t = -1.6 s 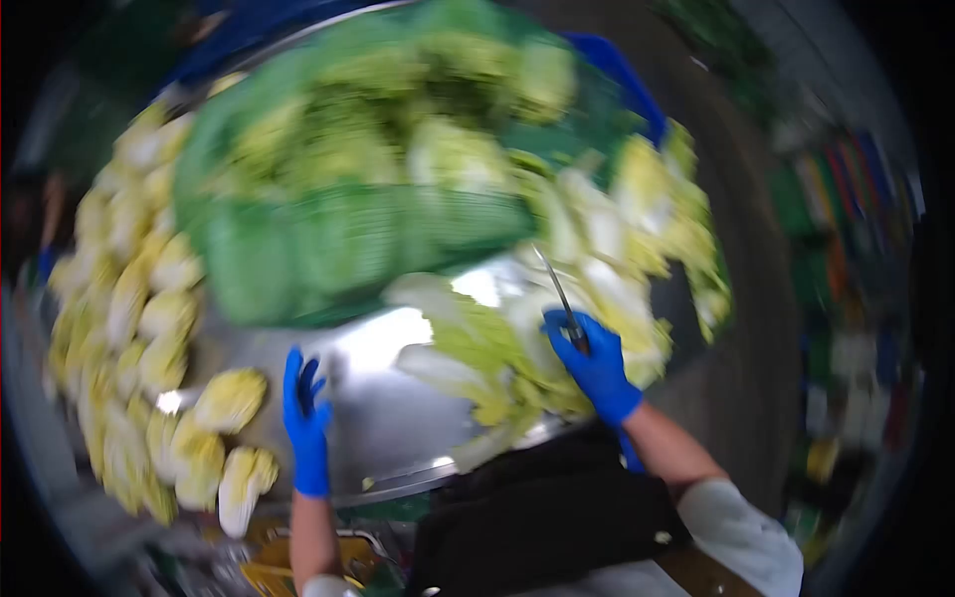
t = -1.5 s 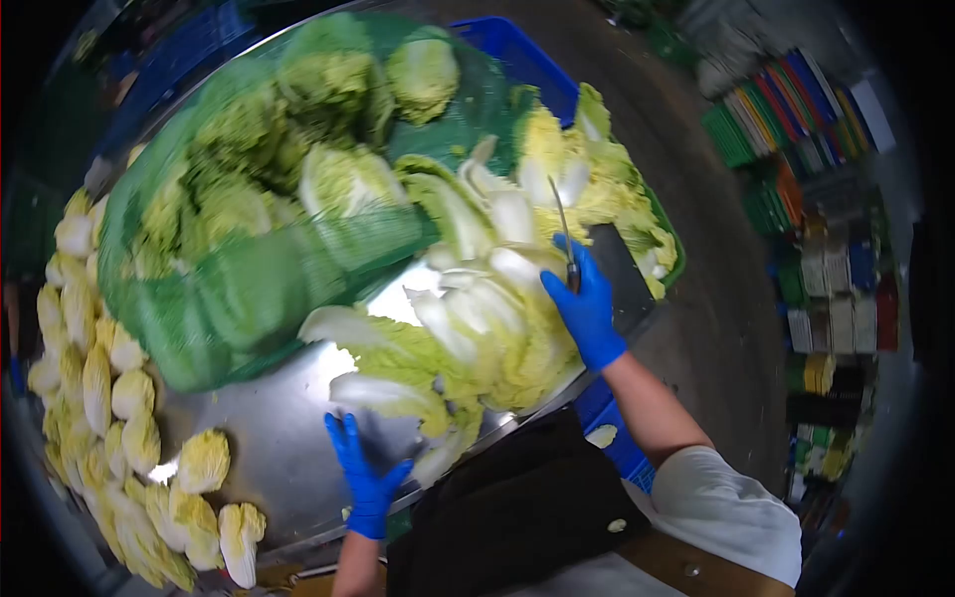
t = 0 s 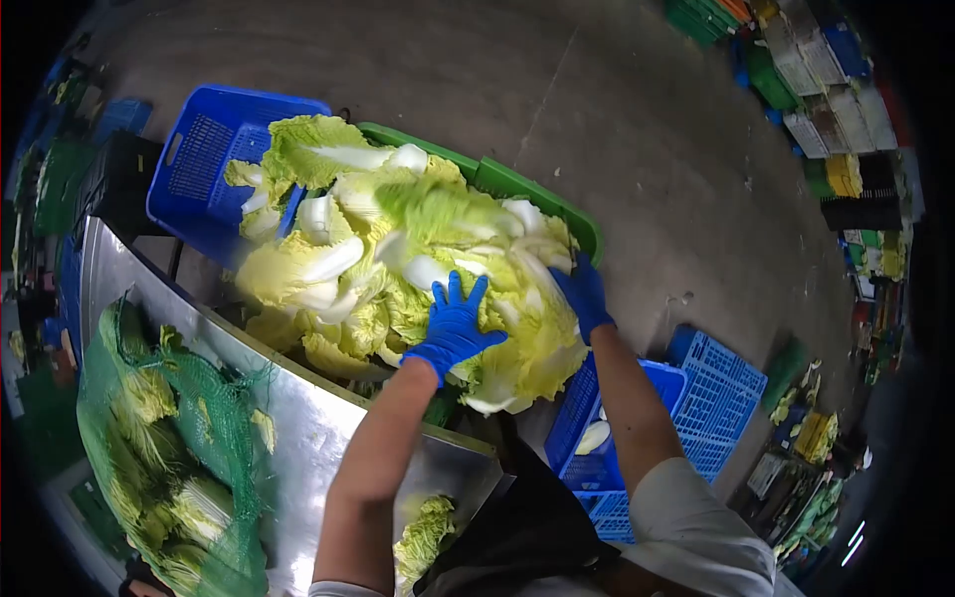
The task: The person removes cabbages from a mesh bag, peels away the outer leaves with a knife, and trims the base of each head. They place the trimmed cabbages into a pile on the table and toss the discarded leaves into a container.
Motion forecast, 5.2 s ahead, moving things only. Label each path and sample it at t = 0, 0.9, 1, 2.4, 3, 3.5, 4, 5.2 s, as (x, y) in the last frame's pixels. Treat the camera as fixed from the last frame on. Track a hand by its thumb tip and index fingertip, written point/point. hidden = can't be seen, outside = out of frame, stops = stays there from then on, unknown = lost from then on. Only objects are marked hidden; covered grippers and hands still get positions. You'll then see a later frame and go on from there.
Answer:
curved knife: hidden hidden hidden (222, 326) (138, 362) (147, 454) outside (357, 560)
napa cabbage: (146, 397) (146, 397) (146, 397) (146, 397) (141, 377) (170, 456) (333, 586) (346, 570)
bunch of loose cabbage leaves: (470, 284) (429, 270) (429, 260) (433, 234) stops
left hand: (499, 339)/(480, 278) (381, 293)/(366, 268) (380, 294)/(372, 268) (308, 439)/(283, 416) (110, 379)/(116, 376) (163, 463)/(161, 453) outside/(305, 591) (355, 590)/(305, 565)
right hand: (551, 271)/(573, 248) (474, 268)/(481, 266) (480, 264)/(488, 266) (240, 368)/(246, 368) (147, 390)/(157, 379) (172, 493)/(165, 463) outside (369, 572)/(370, 562)

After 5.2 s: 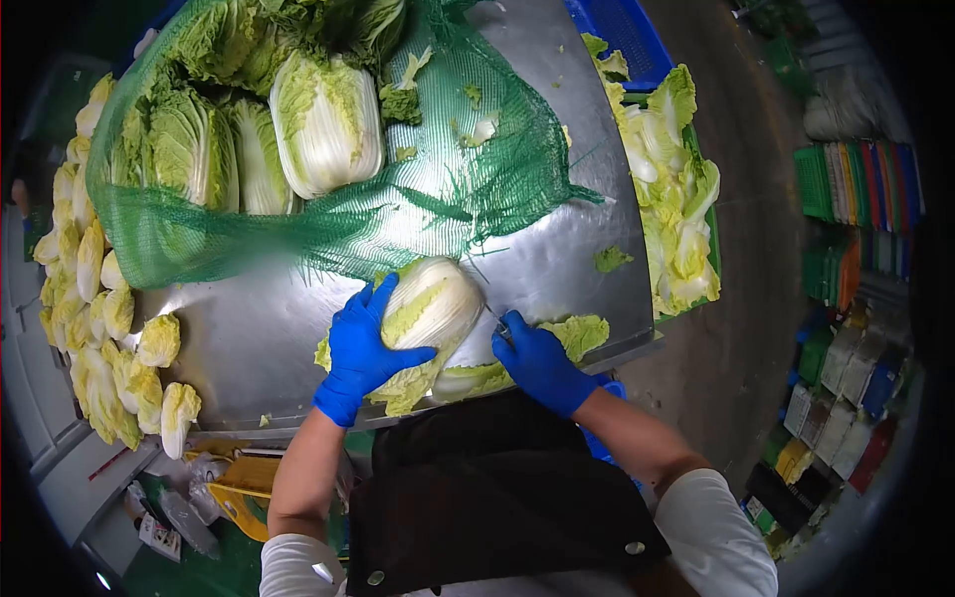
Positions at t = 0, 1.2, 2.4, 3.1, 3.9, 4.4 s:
curved knife: (494, 316) (462, 347) (481, 245) (499, 216) (474, 333) (432, 317)
napa cabbage: (421, 325) (414, 340) (459, 348) (432, 295) (381, 388) (446, 408)
left hand: (430, 353)/(391, 276) (402, 346)/(360, 280) (429, 304)/(455, 282) (448, 319)/(389, 236) (282, 349)/(336, 284) (372, 351)/(425, 322)
right hand: (499, 338)/(506, 328) (485, 350)/(471, 289) (454, 332)/(483, 232) (473, 292)/(473, 254) (418, 396)/(438, 270) (451, 383)/(455, 345)

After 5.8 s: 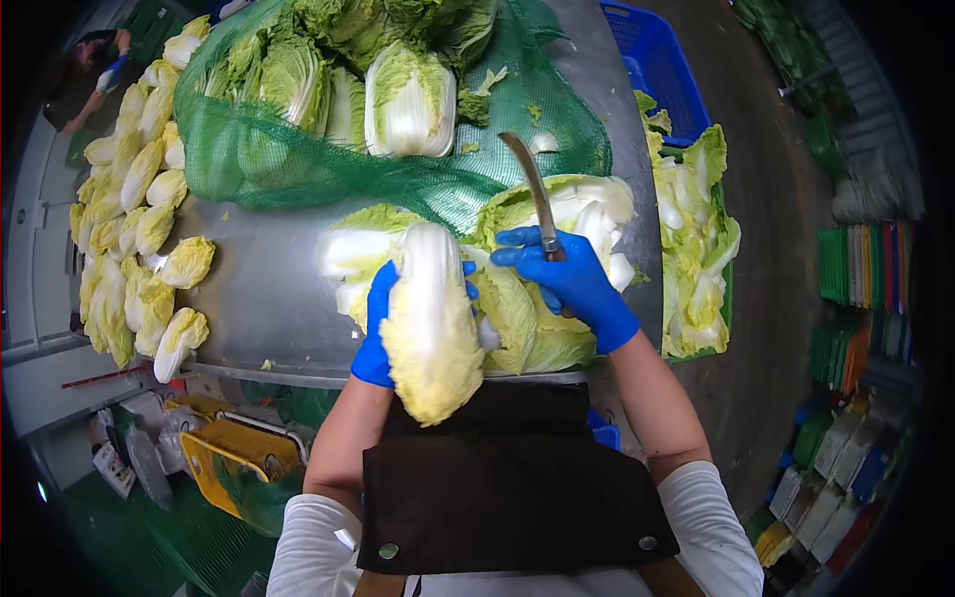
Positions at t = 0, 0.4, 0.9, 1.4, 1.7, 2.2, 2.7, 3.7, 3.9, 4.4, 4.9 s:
curved knife: (543, 212) (476, 248) (568, 221) (513, 290) (466, 312) (649, 276) (646, 474) (489, 111) (545, 115) (552, 233) (535, 291)
napa cabbage: (433, 322) (460, 337) (383, 310) (432, 313) (450, 329) (584, 321) (580, 490) hidden hidden hidden hidden
napa cabbage: (409, 101) (409, 101) (409, 101) (409, 101) (409, 101) (409, 101) (409, 101) (431, 98) (443, 120) (478, 270) (472, 244)
left hand: (411, 273)/(451, 256) (459, 315)/(463, 256) (313, 267)/(376, 224) (442, 324)/(422, 257) (466, 343)/(447, 271) (530, 308)/(537, 229) (476, 235)/(486, 214) (437, 99)/(386, 79) (437, 212)/(382, 143) (472, 298)/(481, 211) (475, 244)/(459, 183)
right hand: (515, 265)/(504, 242) (475, 304)/(471, 268) (550, 272)/(552, 237) (476, 312)/(487, 280) (510, 318)/(517, 303) (608, 346)/(604, 322) (618, 478)/(627, 476) (463, 125)/(459, 123) (510, 173)/(503, 136) (528, 249)/(541, 213) (526, 291)/(536, 288)

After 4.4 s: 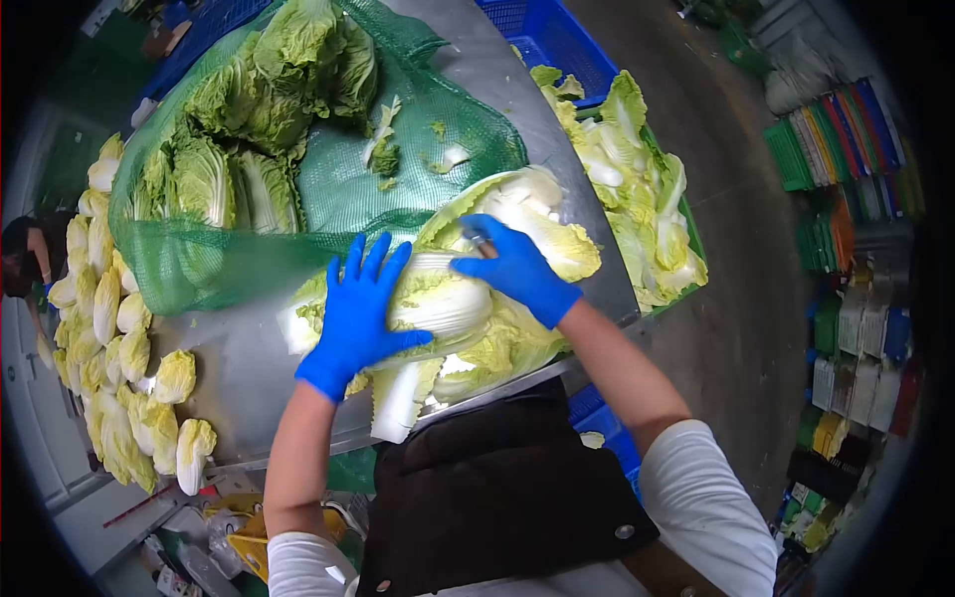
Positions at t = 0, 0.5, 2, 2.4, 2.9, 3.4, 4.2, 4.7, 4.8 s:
curved knife: (482, 243) (489, 302) (481, 230) (412, 227) (406, 242) (443, 244) (385, 258) (372, 223) (368, 218)
napa cabbage: (425, 303) (416, 279) (383, 302) (378, 296) (376, 305) (353, 291) (339, 293) (365, 308) (361, 313)
left hand: (426, 332)/(405, 250) (415, 280)/(384, 226) (375, 314)/(340, 248) (316, 289)/(305, 248) (339, 256)/(327, 231) (309, 261)/(325, 239) (338, 291)/(287, 253) (372, 329)/(305, 281) (364, 336)/(299, 286)
right hand: (464, 267)/(467, 228) (480, 305)/(490, 298) (484, 279)/(481, 246) (389, 302)/(411, 241) (386, 319)/(416, 238) (412, 298)/(415, 271) (381, 305)/(382, 273) (360, 235)/(358, 198) (371, 219)/(369, 193)

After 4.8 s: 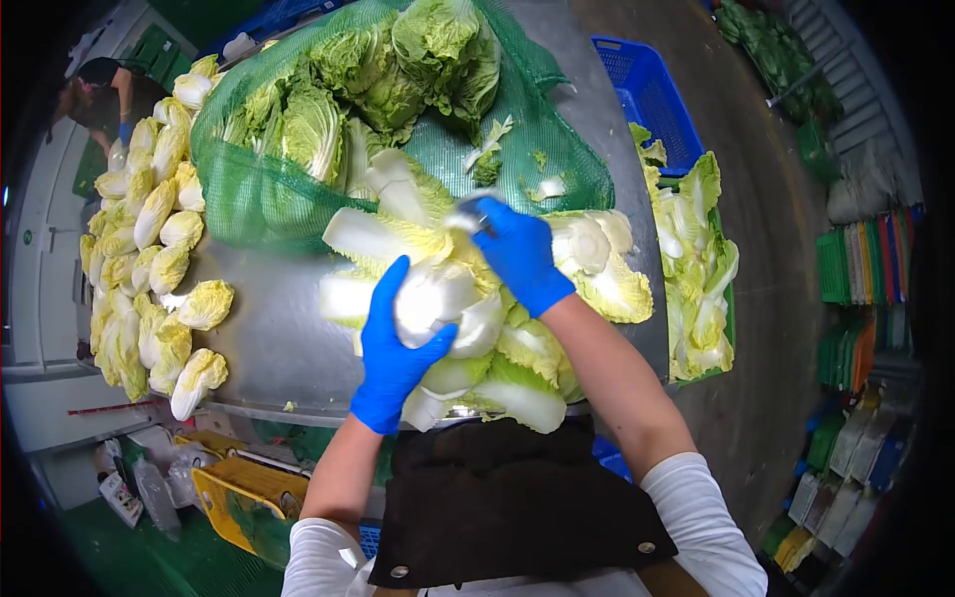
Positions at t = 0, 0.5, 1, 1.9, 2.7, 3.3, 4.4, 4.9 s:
curved knife: (475, 222) (492, 194) (686, 189) (623, 290) (496, 300) (469, 247) (489, 271) (455, 288)
napa cabbage: (445, 306) (368, 283) (373, 285) (411, 304) (404, 353) (445, 372) (437, 339) (451, 357)
left hand: (445, 328)/(396, 263) (306, 325)/(268, 250) (274, 321)/(285, 276) (315, 300)/(352, 259) (307, 334)/(376, 266) (376, 332)/(429, 298) (331, 298)/(390, 268) (395, 334)/(426, 297)
right hand: (477, 225)/(481, 201) (468, 256)/(501, 193) (618, 215)/(627, 212) (536, 340)/(530, 291) (479, 365)/(483, 334) (477, 315)/(485, 282) (459, 347)/(463, 290) (459, 346)/(465, 286)

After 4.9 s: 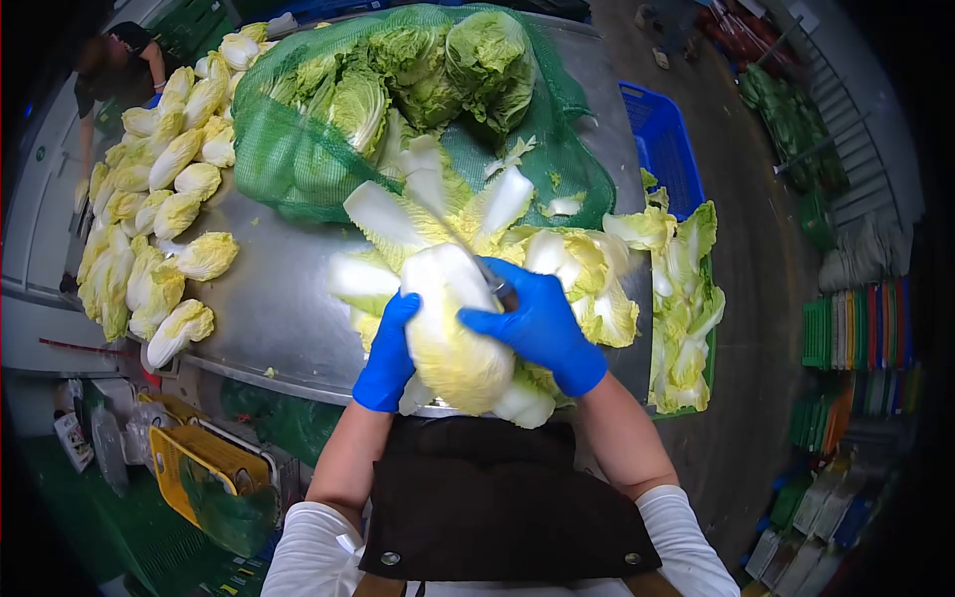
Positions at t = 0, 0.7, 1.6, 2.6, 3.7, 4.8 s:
curved knife: (475, 260) (482, 268) (552, 245) (453, 273) (350, 261) (617, 254)
napa cabbage: (457, 327) (413, 315) (445, 335) (372, 290) (135, 142) hidden
heap of peeled cabbage leaves: (515, 269) (515, 269) (515, 269) (515, 269) (515, 269) (592, 261)
left hand: (408, 296)/(439, 273) (340, 281)/(410, 240) (390, 299)/(434, 283) (311, 284)/(356, 250) (119, 174)/(134, 159) (462, 368)/(455, 295)
right hand: (470, 311)/(482, 262) (452, 341)/(458, 290) (551, 266)/(562, 244) (424, 335)/(436, 281) (341, 296)/(346, 282) (598, 274)/(622, 254)

